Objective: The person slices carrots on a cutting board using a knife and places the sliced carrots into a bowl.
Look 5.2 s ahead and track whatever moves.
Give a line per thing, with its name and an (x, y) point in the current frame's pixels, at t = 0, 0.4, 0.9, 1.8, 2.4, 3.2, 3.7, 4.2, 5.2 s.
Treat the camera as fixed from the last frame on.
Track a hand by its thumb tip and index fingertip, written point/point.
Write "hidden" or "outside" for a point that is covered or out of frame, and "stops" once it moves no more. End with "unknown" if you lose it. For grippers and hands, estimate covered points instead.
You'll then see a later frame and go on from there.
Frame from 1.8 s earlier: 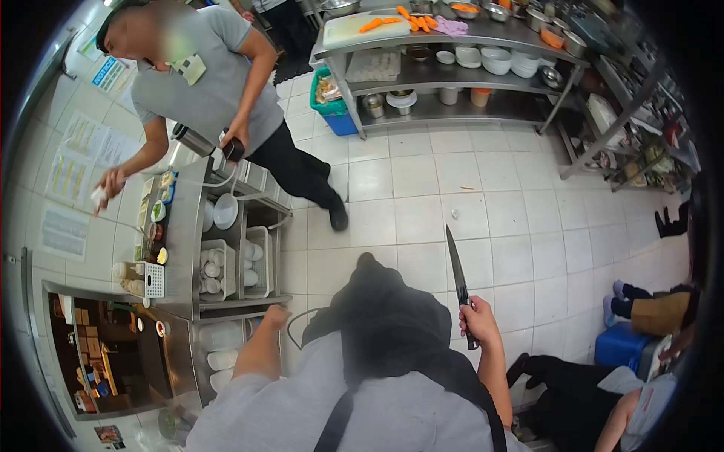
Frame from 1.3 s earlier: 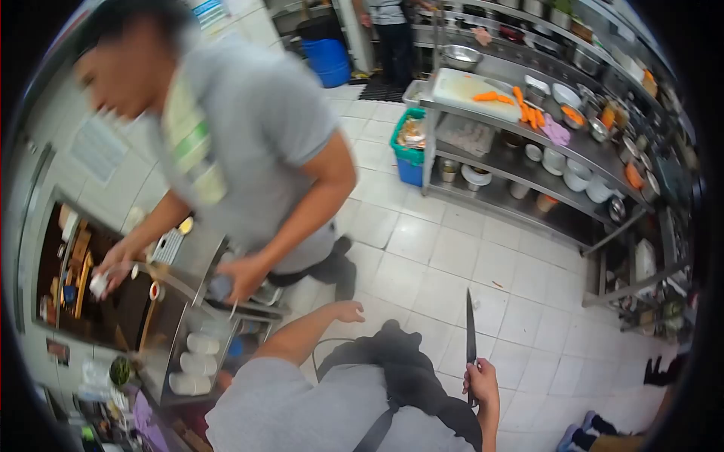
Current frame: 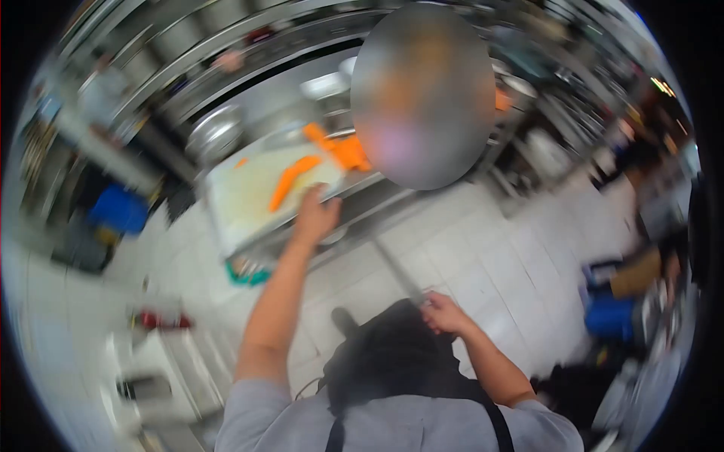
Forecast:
black-handled chef's knife: (407, 282) (443, 320) (472, 348) (413, 307) (420, 304) (426, 309) (432, 312) (414, 273) (454, 151)
handful of carrot slices: (308, 163) hidden hidden (319, 162) (319, 165) (315, 146) (313, 133) (287, 166) hidden
left hand: (333, 200)/(321, 185) (331, 161)/(316, 148) (326, 162)/(315, 153) (310, 182)/(325, 161) (309, 174)/(315, 159) (326, 167)/(328, 163) (321, 133)/(319, 122) (290, 159)/(298, 155) (376, 79)/(359, 80)
right hand: (421, 307)/(418, 304) (438, 351)/(435, 352) (467, 373)/(466, 371) (415, 340)/(416, 338) (420, 336)/(419, 335) (414, 332)/(417, 326) (414, 335)/(417, 333) (410, 300)/(411, 298) (459, 175)/(457, 176)

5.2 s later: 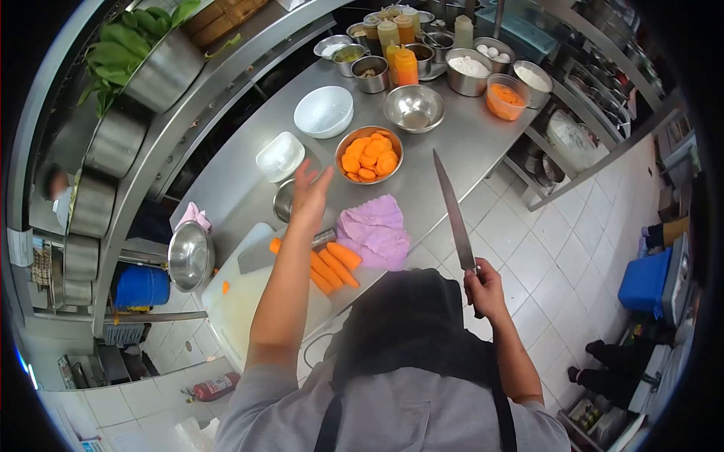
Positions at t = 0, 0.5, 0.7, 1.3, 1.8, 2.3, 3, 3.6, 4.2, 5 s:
black-handled chef's knife: (459, 232) (362, 249) (321, 291) (305, 317) (300, 325) (304, 327) stops
peeled carrot: (273, 330) (273, 330) (273, 330) (275, 322) (279, 318) stops
left hand: (328, 166)/(309, 163) (232, 311)/(231, 309) (250, 329)/(248, 329) (279, 326)/(268, 314) (276, 320)/(273, 318) stops
right hand: (467, 273)/(466, 267) (397, 266)/(396, 266) (359, 297)/(359, 289) (337, 340)/(336, 330) (336, 346)/(332, 335) (345, 350)/(338, 336) (337, 343)/(339, 342) stops

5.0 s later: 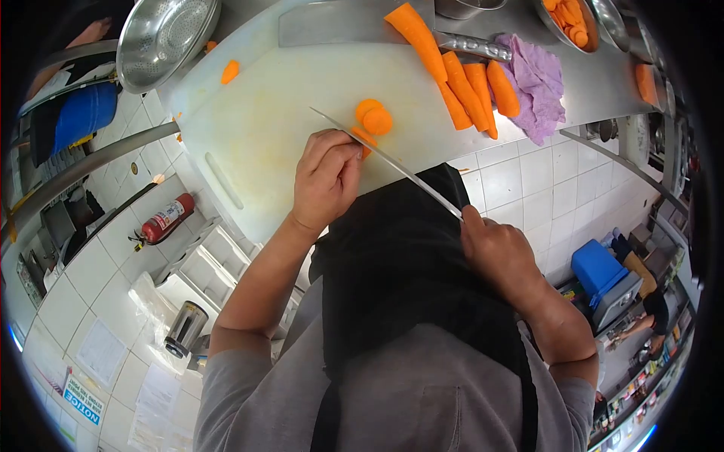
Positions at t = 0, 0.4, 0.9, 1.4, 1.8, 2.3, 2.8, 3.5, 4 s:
black-handled chef's knife: (405, 172) (398, 167) (397, 171) (394, 165) (383, 155) (388, 159) (390, 161) (382, 157) (374, 155)
right hand: (467, 229)/(474, 230) (462, 220)/(470, 221) (460, 221)/(470, 222) (458, 214)/(466, 215) (437, 198)/(445, 196) (442, 203)/(449, 202) (442, 208)/(450, 205) (443, 202)/(450, 201) (434, 197)/(441, 193)

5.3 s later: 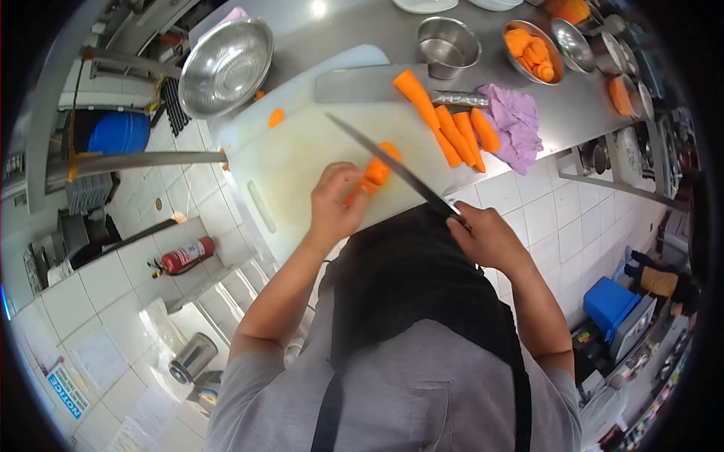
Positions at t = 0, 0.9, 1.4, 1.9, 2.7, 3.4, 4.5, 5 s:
black-handled chef's knife: (409, 177) (460, 229) (542, 224) (573, 238) (525, 197) (364, 160) (378, 165) (378, 165)
handful of carrot slices: (384, 162) (396, 167) (525, 65) hidden hidden hidden hidden hidden
left hand: (359, 185)/(359, 175) (383, 185)/(398, 159) (532, 82)/(526, 61) (543, 65)/(533, 35) (388, 182)/(363, 168) (353, 224)/(335, 205) (529, 231)/(515, 231) (546, 222)/(531, 214)
right hand: (452, 222)/(456, 219) (470, 287)/(473, 289) (545, 270)/(545, 271) (573, 268)/(571, 270) (543, 226)/(542, 212) (423, 192)/(410, 177) (550, 258)/(548, 248) (558, 244)/(554, 234)

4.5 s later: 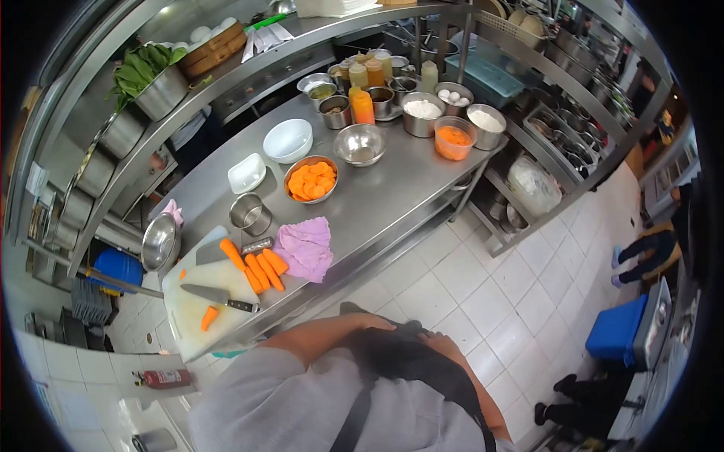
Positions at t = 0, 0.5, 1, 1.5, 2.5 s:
left hand: (396, 327)/(394, 332) (412, 312)/(404, 311) (381, 323)/(373, 325) (395, 322)/(390, 324) (359, 244)/(364, 253)
right hand: (424, 344)/(421, 335) (439, 327)/(430, 320) (404, 319)/(403, 319) (420, 331)/(419, 328) (407, 289)/(411, 284)

